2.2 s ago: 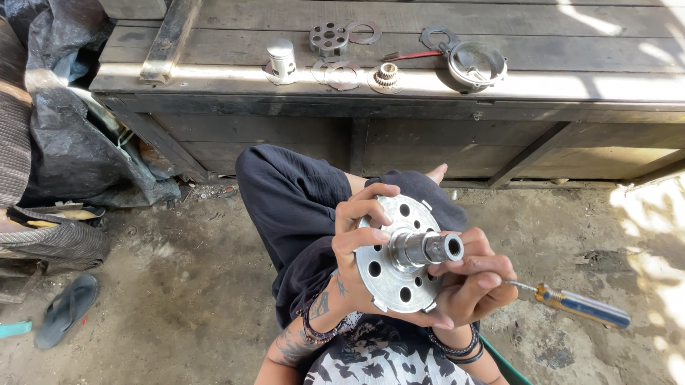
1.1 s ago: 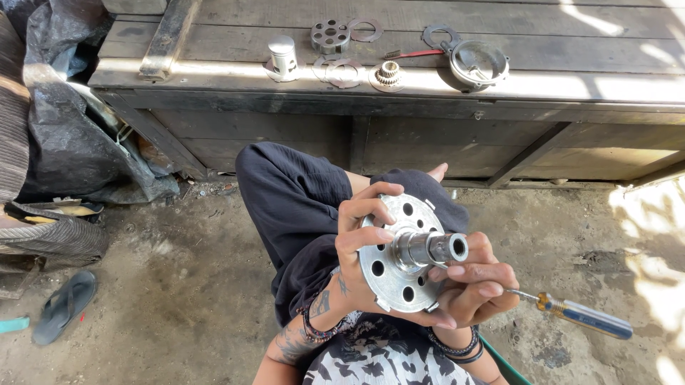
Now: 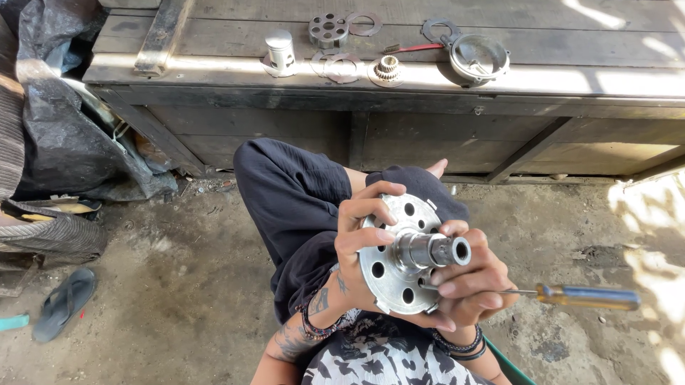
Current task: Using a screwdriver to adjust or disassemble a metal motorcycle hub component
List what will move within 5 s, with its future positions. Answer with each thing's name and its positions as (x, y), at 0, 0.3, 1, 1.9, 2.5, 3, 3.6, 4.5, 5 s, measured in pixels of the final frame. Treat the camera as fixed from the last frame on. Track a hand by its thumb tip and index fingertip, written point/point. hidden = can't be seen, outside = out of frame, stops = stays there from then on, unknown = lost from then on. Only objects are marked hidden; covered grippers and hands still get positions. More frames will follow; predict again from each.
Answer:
screwdriver with blue and amber handle: (548, 294) (540, 299) (540, 287) (541, 275) (540, 278) (532, 292) (542, 278) stops
right hand: (496, 300)/(445, 293) (481, 296)/(435, 290) (483, 292)/(434, 291) (482, 287)/(437, 293) (478, 289)/(434, 293) (468, 293)/(429, 286) (483, 290)/(442, 296) stops

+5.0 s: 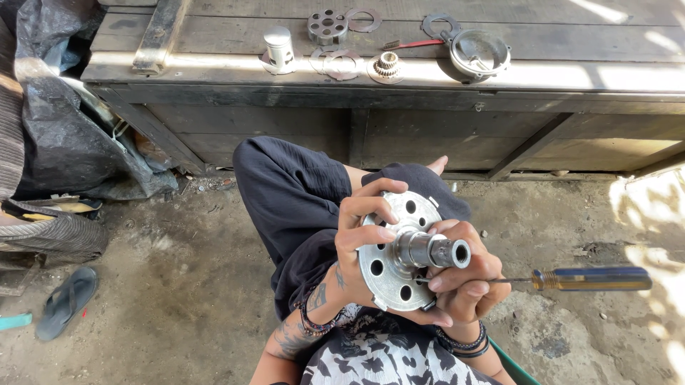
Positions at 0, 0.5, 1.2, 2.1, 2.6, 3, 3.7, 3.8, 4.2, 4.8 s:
screwdriver with blue and amber handle: (546, 280) (542, 289) (542, 273) (537, 288) stops
left hand: (442, 317)/(386, 237) (440, 319)/(379, 203) (421, 321)/(386, 205) (410, 321)/(378, 209) (410, 320)/(376, 213) (409, 321)/(384, 219) (410, 321)/(375, 225) stops
right hand: (480, 284)/(441, 291) (476, 289)/(433, 286) (476, 280)/(436, 287) (469, 286)/(428, 284) stops

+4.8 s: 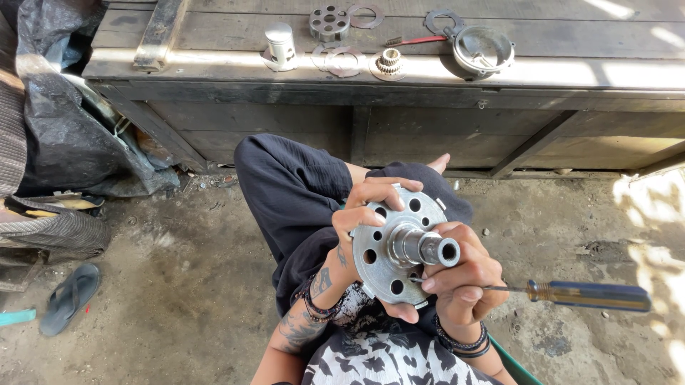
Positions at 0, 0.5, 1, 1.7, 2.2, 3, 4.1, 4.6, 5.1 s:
left hand: (409, 321)/(377, 225) (410, 322)/(378, 224) (411, 322)/(378, 227) (410, 324)/(378, 225) (410, 322)/(377, 225) (409, 319)/(378, 227) (412, 313)/(382, 230) (410, 330)/(394, 227) (412, 317)/(380, 220)

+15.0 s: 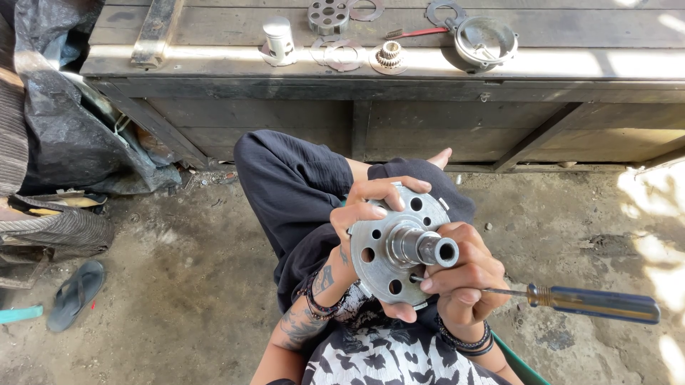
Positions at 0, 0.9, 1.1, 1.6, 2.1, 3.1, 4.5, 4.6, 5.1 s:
screwdriver with blue and amber handle: (543, 296) (534, 300) (538, 296) (535, 297) (537, 296) (539, 295) (541, 290) (540, 287) (528, 296)
right hand: (471, 292)/(430, 289) (467, 296)/(423, 284) (469, 296)/(423, 292) (466, 297)/(422, 288) (469, 295)/(425, 289) (470, 300)/(427, 298) (474, 300)/(431, 302) (476, 300)/(430, 302) (462, 298)/(417, 296)

